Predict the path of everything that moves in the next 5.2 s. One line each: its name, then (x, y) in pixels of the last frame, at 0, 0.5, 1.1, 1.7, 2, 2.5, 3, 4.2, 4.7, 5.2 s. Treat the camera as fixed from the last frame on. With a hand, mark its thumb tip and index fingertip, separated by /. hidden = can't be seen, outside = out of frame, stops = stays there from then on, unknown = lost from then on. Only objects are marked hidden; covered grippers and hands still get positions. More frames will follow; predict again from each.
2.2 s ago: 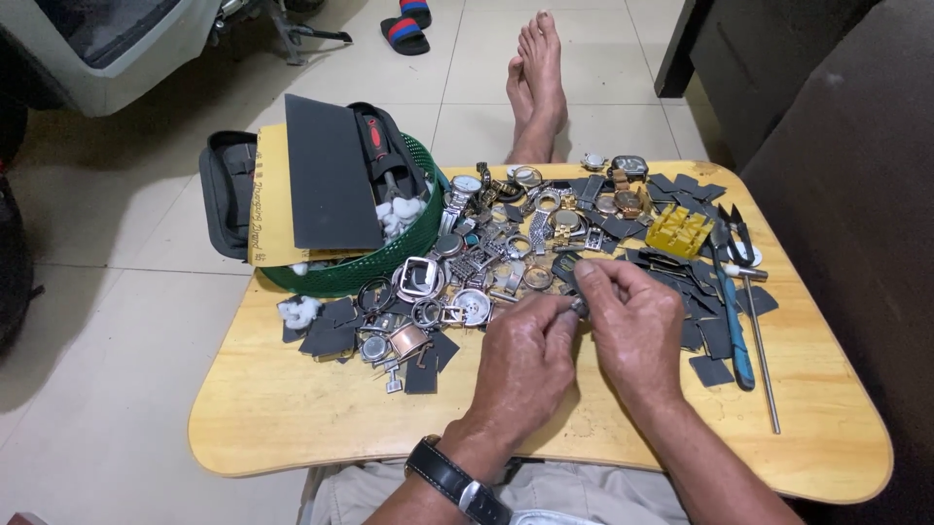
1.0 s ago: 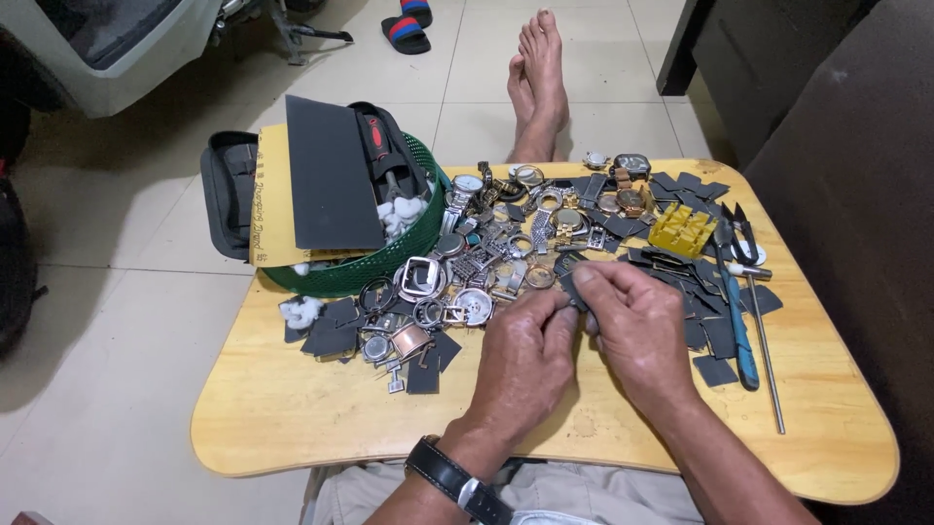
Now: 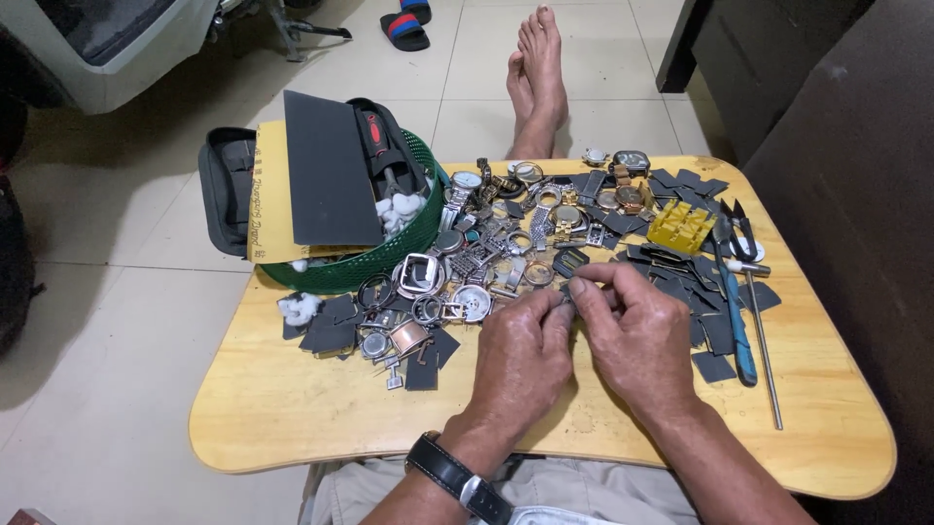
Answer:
small dark sandpaper piece: (569, 292) (565, 293) (595, 284) (576, 297) (585, 278) (575, 293) (572, 294) (582, 291) (585, 290) (586, 298)
left hand: (564, 318)/(574, 327) (556, 312)/(572, 311) (581, 316)/(593, 321) (568, 312)/(575, 331) (558, 312)/(582, 328) (557, 309)/(575, 327) (548, 308)/(569, 325) (574, 308)/(577, 332) stops
right hand: (580, 290)/(578, 278) (577, 284)/(573, 278) (591, 272)/(591, 260) (577, 282)/(580, 269) (591, 256)/(590, 250) (583, 274)/(585, 270) (584, 279)/(581, 274) (585, 286)/(589, 276) (588, 278)/(591, 267) (586, 279)/(588, 275)

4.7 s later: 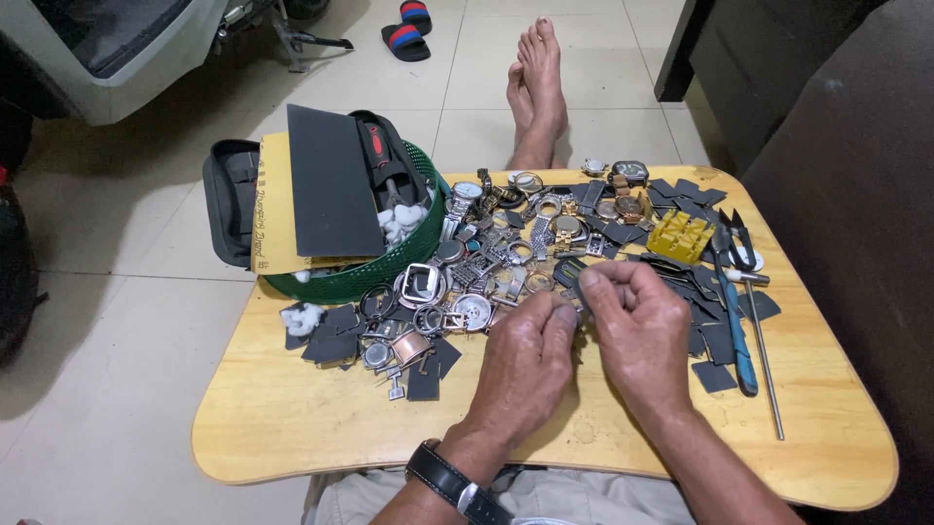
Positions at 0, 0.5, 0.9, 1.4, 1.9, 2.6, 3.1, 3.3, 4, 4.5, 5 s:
left hand: (572, 317)/(575, 338) (570, 317)/(569, 339) (562, 312)/(568, 334) (547, 305)/(572, 320) (544, 307)/(567, 310) (557, 314)/(573, 328) (575, 321)/(584, 337) (570, 319)/(580, 330) (566, 319)/(581, 328) stops

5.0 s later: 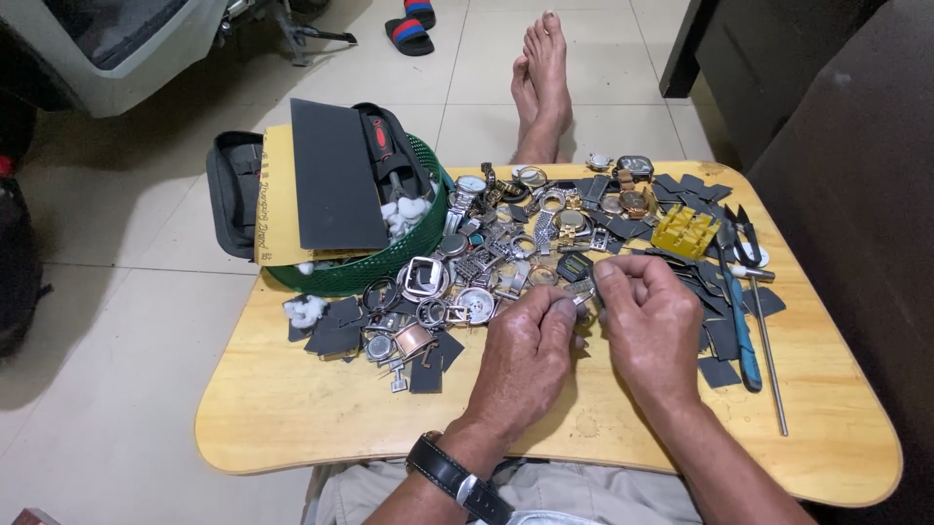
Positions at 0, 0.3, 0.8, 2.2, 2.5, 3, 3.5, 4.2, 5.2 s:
small dark sandpaper piece: (597, 289) (592, 294) (588, 303) (582, 297) (602, 289) (580, 303) (591, 302) (581, 301) (586, 290)
right hand: (600, 273)/(604, 269) (594, 284)/(597, 278) (592, 289)/(594, 283) (586, 293)/(587, 283) (584, 298)/(586, 259) (584, 294)/(585, 277) (595, 288)/(605, 268) (588, 291)/(598, 285) (592, 282)/(601, 277)

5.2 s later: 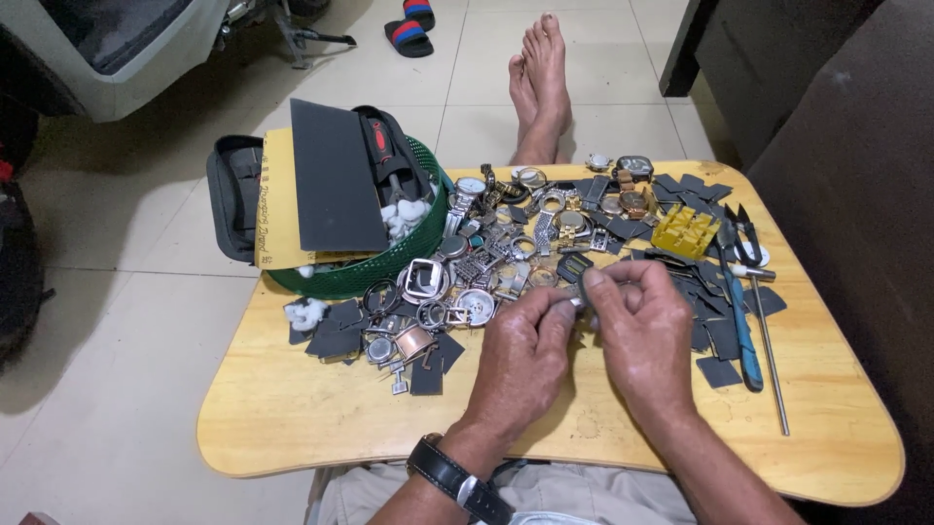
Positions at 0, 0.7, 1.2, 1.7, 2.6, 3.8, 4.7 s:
left hand: (570, 314)/(585, 320) (562, 311)/(585, 307) (555, 306)/(579, 301) (568, 308)/(588, 306) (573, 314)/(588, 319) (569, 310)/(582, 311) (574, 313)/(591, 316)

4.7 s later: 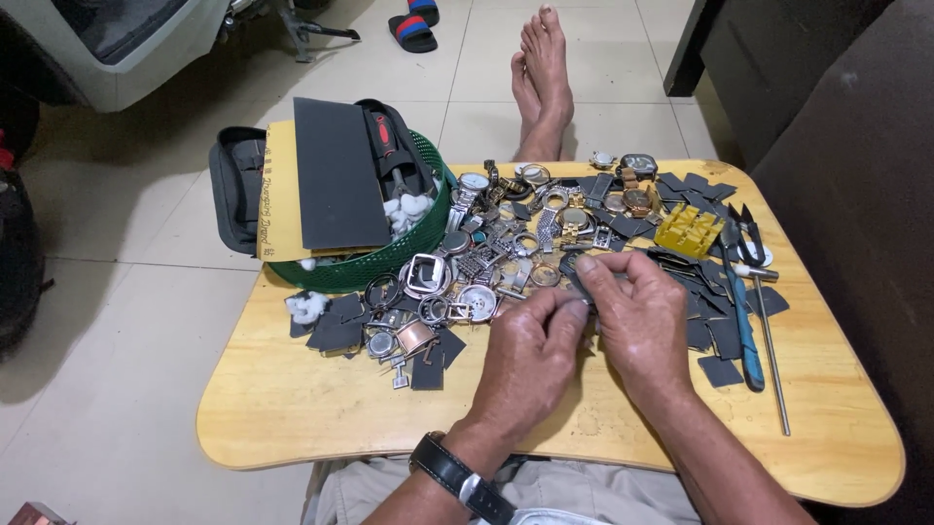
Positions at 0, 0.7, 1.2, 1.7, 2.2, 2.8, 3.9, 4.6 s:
small dark sandpaper piece: (579, 283) (582, 291) (579, 289) (576, 290) (575, 293) (584, 287) (584, 289) (578, 308)
left hand: (577, 309)/(594, 312) (572, 309)/(588, 312) (567, 304)/(582, 305) (556, 301)/(578, 299) (559, 302)/(579, 303) (577, 306)/(582, 320) (575, 312)/(593, 314) (566, 311)/(578, 320)
right hand: (587, 261)/(586, 263) (585, 278)/(587, 278) (582, 278)/(584, 278) (588, 273)/(585, 271) (583, 273)/(580, 274) (589, 277)/(592, 270) (588, 278)/(587, 272) (580, 290)/(581, 285)

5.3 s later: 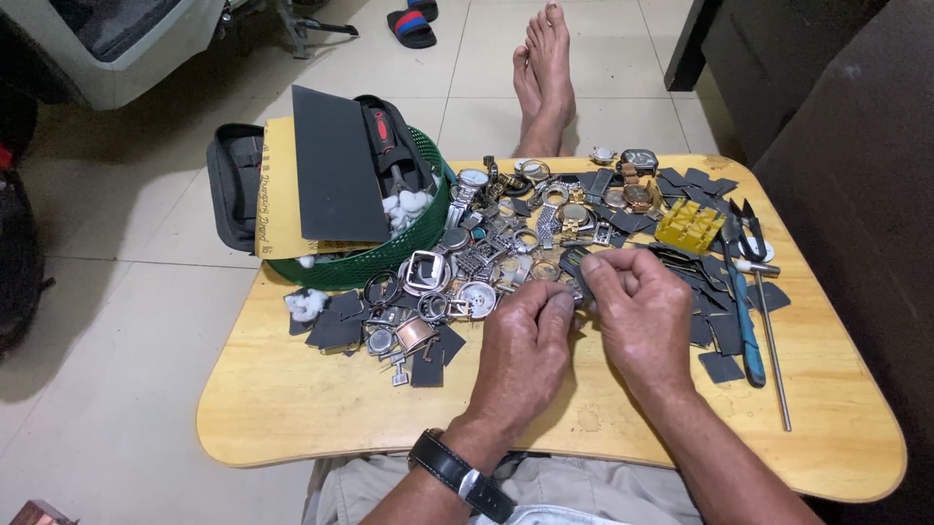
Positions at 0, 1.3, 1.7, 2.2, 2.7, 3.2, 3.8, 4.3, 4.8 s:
small dark sandpaper piece: (584, 283) (580, 287) (583, 294) (579, 303) (577, 298) (579, 291) (582, 288) (573, 296) (573, 295)
right hand: (597, 264)/(598, 261) (582, 277)/(581, 263) (585, 279)/(580, 270) (583, 286)/(580, 276) (580, 281)/(577, 275) (581, 274)/(580, 266) (584, 279)/(584, 268) (575, 284)/(574, 279) (577, 283)/(575, 281)

